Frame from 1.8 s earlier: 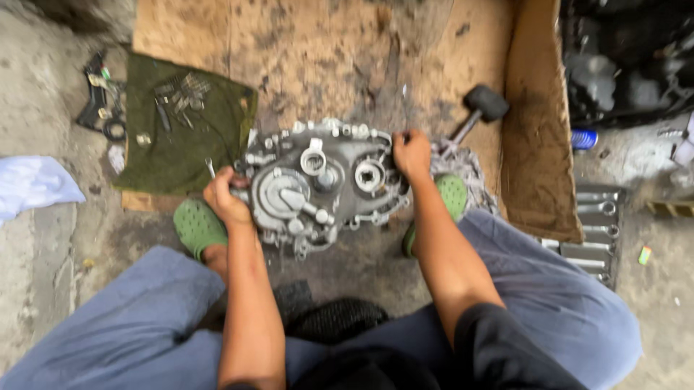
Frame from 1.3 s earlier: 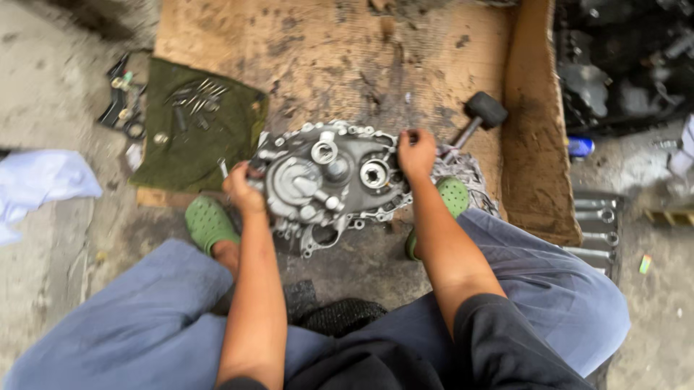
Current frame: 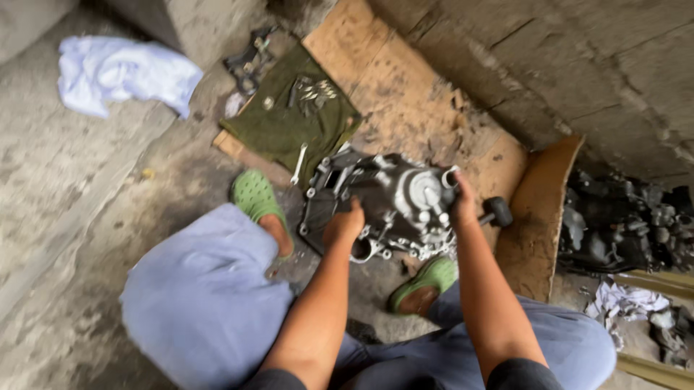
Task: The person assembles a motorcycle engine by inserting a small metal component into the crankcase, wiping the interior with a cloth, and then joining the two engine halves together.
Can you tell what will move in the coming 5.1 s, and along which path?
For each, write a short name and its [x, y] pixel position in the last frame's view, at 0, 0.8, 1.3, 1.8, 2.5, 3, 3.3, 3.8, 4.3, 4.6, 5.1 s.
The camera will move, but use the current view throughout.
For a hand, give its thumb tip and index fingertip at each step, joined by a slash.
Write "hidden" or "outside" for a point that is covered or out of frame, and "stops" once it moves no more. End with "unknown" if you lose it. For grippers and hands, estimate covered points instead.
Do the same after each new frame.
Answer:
silver metal engine casing assembly: [385, 208] [393, 210] [389, 209] [389, 209] [392, 205] [389, 205] [386, 206] [387, 208] [384, 208] [397, 209] [398, 197]
left hand: [354, 195]/[344, 222] [330, 205]/[317, 241] [336, 208]/[321, 232] [348, 195]/[327, 225] [349, 188]/[326, 213] [346, 186]/[325, 210] [337, 187]/[314, 211] [342, 188]/[320, 210] [339, 188]/[319, 213] [332, 191]/[314, 219] [358, 178]/[332, 203]
right hand: [457, 164]/[439, 159] [450, 181]/[424, 179] [458, 180]/[424, 179] [439, 212]/[442, 209] [409, 247]/[427, 218] [405, 250]/[422, 218] [398, 253]/[418, 222] [399, 251]/[418, 220] [396, 250]/[419, 220] [417, 236]/[461, 194] [421, 186]/[454, 144]

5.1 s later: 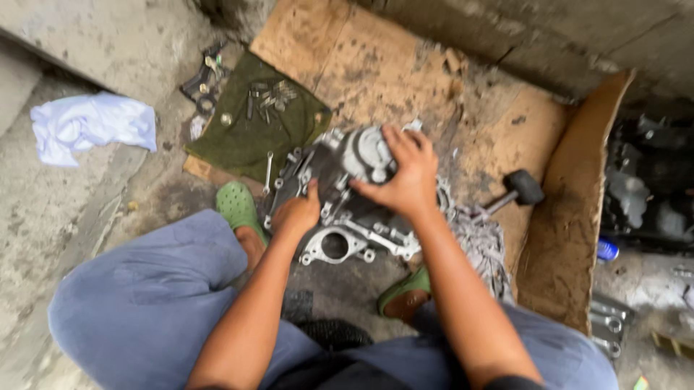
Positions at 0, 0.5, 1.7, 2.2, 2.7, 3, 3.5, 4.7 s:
silver metal engine casing assembly: [352, 195] [383, 165] [413, 136] [412, 141] [407, 142] [405, 144] [400, 147] [393, 150]
left hand: [313, 180]/[302, 209] [344, 140]/[327, 154] [356, 116]/[350, 119] [350, 120]/[344, 123] [341, 129]/[338, 133] [336, 134]/[333, 138] [338, 143]/[335, 146] [325, 159]/[323, 162]
right hand: [358, 183]/[388, 127] [421, 106]/[435, 68] [452, 55]/[450, 72] [451, 56]/[446, 70] [449, 56]/[447, 62] [450, 58]/[449, 62] [463, 63]/[460, 64] [464, 66]/[472, 61]

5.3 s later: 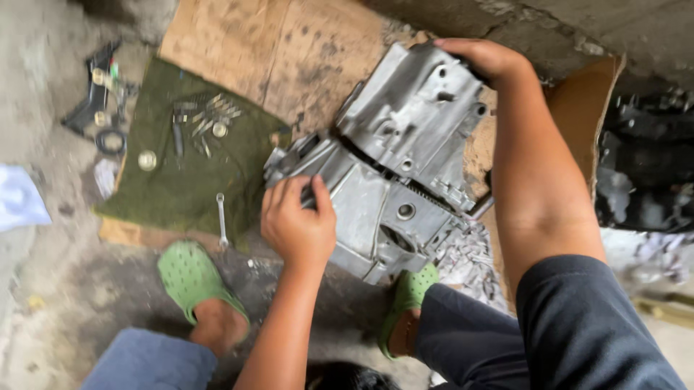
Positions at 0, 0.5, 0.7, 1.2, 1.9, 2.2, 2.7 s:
silver metal engine casing assembly: [385, 165] [389, 165] [391, 159] [381, 188] [343, 231] [340, 240] [345, 259]
left hand: [317, 179]/[310, 183] [320, 162]/[312, 170] [318, 160]/[310, 166] [266, 206]/[261, 204] [287, 223]/[281, 222] [286, 244]/[278, 244] [277, 250]/[271, 250]
right hand: [440, 43]/[430, 53] [424, 43]/[416, 49] [422, 37]/[411, 40] [412, 82]/[421, 45] [372, 160]/[399, 124] [341, 220]/[370, 181] [325, 285]/[348, 245]

